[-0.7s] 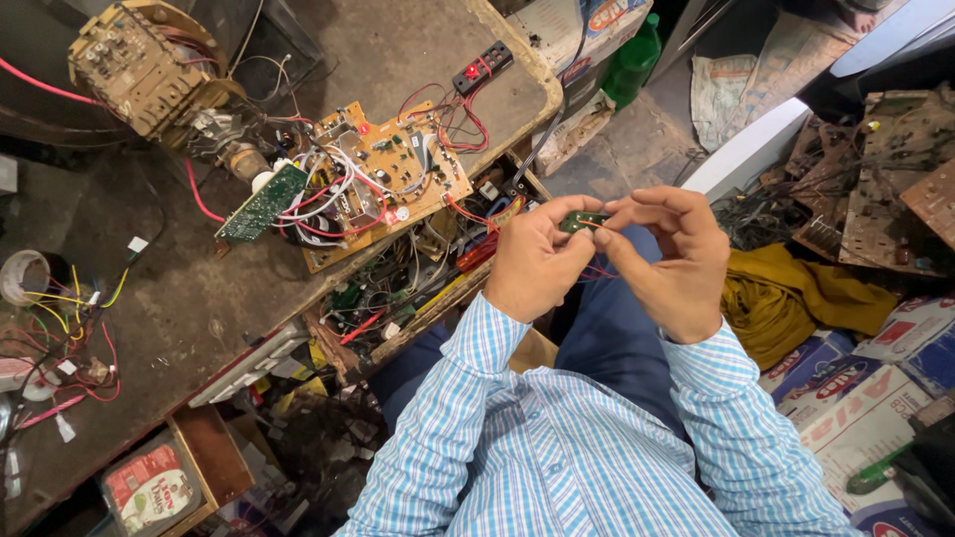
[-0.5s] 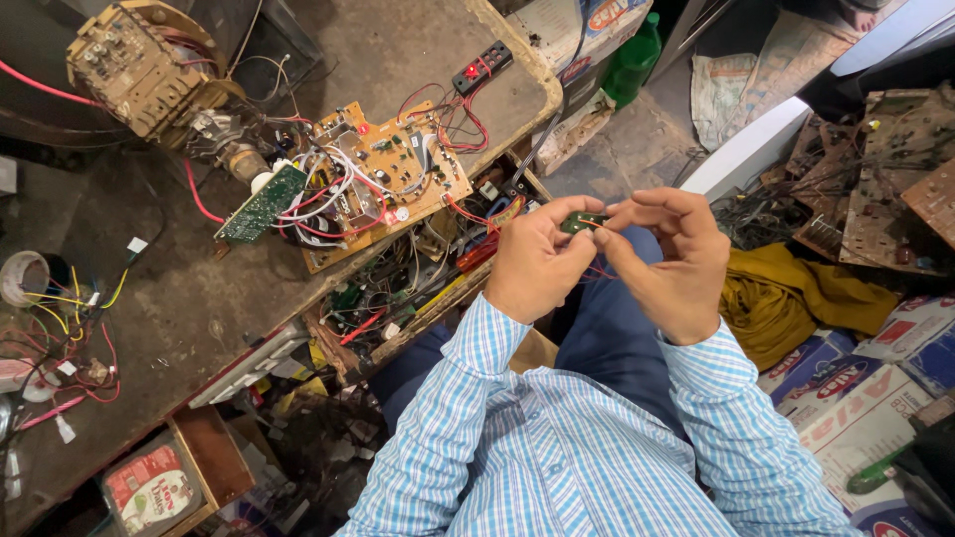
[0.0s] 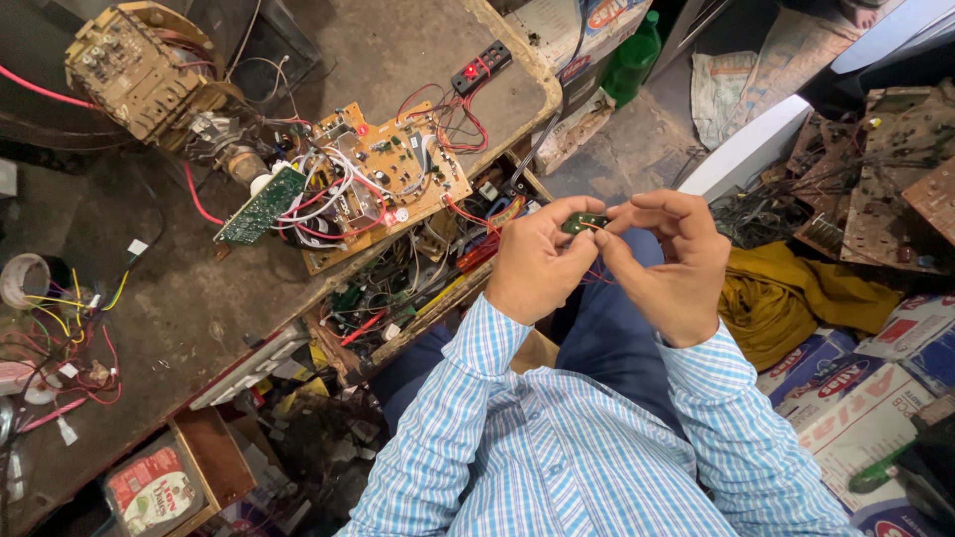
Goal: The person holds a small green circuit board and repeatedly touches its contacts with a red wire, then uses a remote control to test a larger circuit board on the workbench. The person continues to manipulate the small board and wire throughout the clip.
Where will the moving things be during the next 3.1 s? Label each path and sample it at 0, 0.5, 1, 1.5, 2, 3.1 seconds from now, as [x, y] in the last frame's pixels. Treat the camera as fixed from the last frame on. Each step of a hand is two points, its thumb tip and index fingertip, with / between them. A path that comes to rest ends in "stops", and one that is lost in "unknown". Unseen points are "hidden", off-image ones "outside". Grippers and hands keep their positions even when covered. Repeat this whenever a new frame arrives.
small green circuit board: [583, 222] [584, 221] [577, 208] [576, 209] [578, 196] [590, 208]
thin red wire: [597, 274] [595, 275] [598, 271] [597, 273] [622, 260] [608, 240]
left hand: [592, 235]/[601, 210] [590, 234]/[599, 209] [578, 220]/[587, 194] [574, 222]/[585, 190] [564, 213]/[581, 176] [587, 218]/[596, 188]
right hand: [601, 237]/[639, 197] [603, 235]/[638, 196] [616, 250]/[641, 217] [624, 272]/[635, 240] [648, 238]/[689, 230] [608, 239]/[633, 236]

